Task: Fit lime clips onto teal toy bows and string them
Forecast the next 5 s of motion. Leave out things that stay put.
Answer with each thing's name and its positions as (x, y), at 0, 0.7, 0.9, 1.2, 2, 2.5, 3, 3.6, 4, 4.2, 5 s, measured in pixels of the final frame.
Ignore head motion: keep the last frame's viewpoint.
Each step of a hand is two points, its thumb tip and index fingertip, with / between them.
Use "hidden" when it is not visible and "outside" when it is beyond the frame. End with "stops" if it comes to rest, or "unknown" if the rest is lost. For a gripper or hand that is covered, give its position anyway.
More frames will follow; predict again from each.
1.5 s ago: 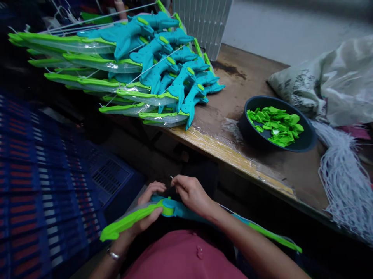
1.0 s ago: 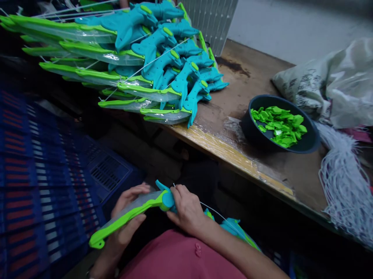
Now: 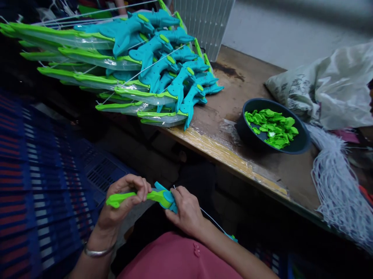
teal and lime toy bow: (174, 205) (170, 202) (169, 201) (167, 199) (171, 210) (187, 231) (190, 227) (190, 225) (188, 230) (184, 230) (135, 206)
white bow string: (212, 219) (210, 216) (211, 216) (200, 211) (160, 204) (154, 187) (156, 180) (156, 181) (156, 180) (153, 183) (153, 192)
left hand: (140, 197)/(143, 189) (165, 219)/(167, 215) (148, 195)/(146, 197) (132, 172)/(136, 169) (134, 191)/(145, 186) (142, 189)/(159, 188) (146, 182)/(160, 187) (145, 181)/(160, 187) (146, 181)/(161, 187) (144, 184)/(159, 190) (121, 201)/(151, 210)
right hand: (167, 210)/(169, 193) (165, 209)/(168, 197) (166, 208)/(168, 199) (164, 204)/(167, 197) (166, 199)/(163, 206) (163, 186)/(154, 193) (165, 179)/(157, 186) (160, 180)/(158, 185) (156, 180)/(159, 183) (154, 183)/(155, 186) (139, 216)/(127, 208)

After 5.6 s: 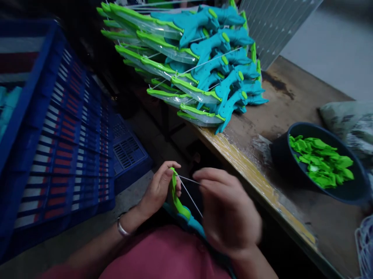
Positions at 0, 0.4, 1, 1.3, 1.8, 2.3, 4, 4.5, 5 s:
teal and lime toy bow: (195, 227) (200, 227) (207, 228) (204, 228) (205, 230) (199, 228) (257, 87) hidden hidden
white bow string: (190, 195) (198, 211) (206, 215) (205, 217) (204, 213) (189, 192) hidden hidden hidden
left hand: (172, 169)/(181, 168) (182, 182)/(183, 186) (187, 177)/(187, 184) (187, 173)/(184, 183) (189, 174)/(185, 181) (187, 176)/(184, 182) outside unknown
right hand: (199, 185)/(191, 186) (212, 164)/(211, 165) (186, 179)/(193, 182) (188, 179)/(190, 184) (194, 177)/(191, 178) (192, 181)/(186, 180) (196, 226)/(214, 223) (284, 212)/(284, 215) (307, 208)/(325, 204)

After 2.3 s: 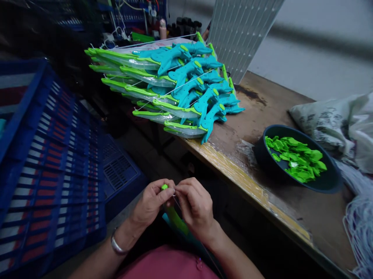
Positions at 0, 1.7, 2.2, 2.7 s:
teal and lime toy bow: (190, 241) (221, 105) hidden hidden
left hand: (175, 188)/(173, 195) (92, 40)/(98, 48) unknown
right hand: (179, 193)/(173, 192) (181, 237)/(197, 231) (273, 211)/(273, 215) (296, 204)/(311, 198)

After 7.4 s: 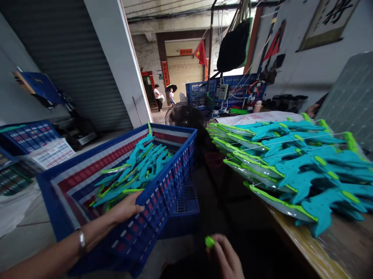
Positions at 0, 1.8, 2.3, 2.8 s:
teal and lime toy bow: hidden (33, 182) (40, 187) (46, 190)
blue crate with striped liner: (128, 186) (124, 201) (110, 194) (132, 171)
left hand: (144, 211)/(154, 198) (53, 168)/(45, 165) unknown

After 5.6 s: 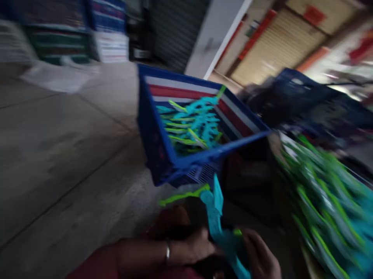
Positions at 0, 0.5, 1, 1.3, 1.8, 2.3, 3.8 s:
teal and lime toy bow: (224, 240) outside outside outside outside outside outside
small lime clip: (237, 232) outside outside outside outside outside outside
left hand: (232, 249)/(228, 237) outside outside outside outside outside outside
right hand: (243, 237)/(239, 231) outside unknown

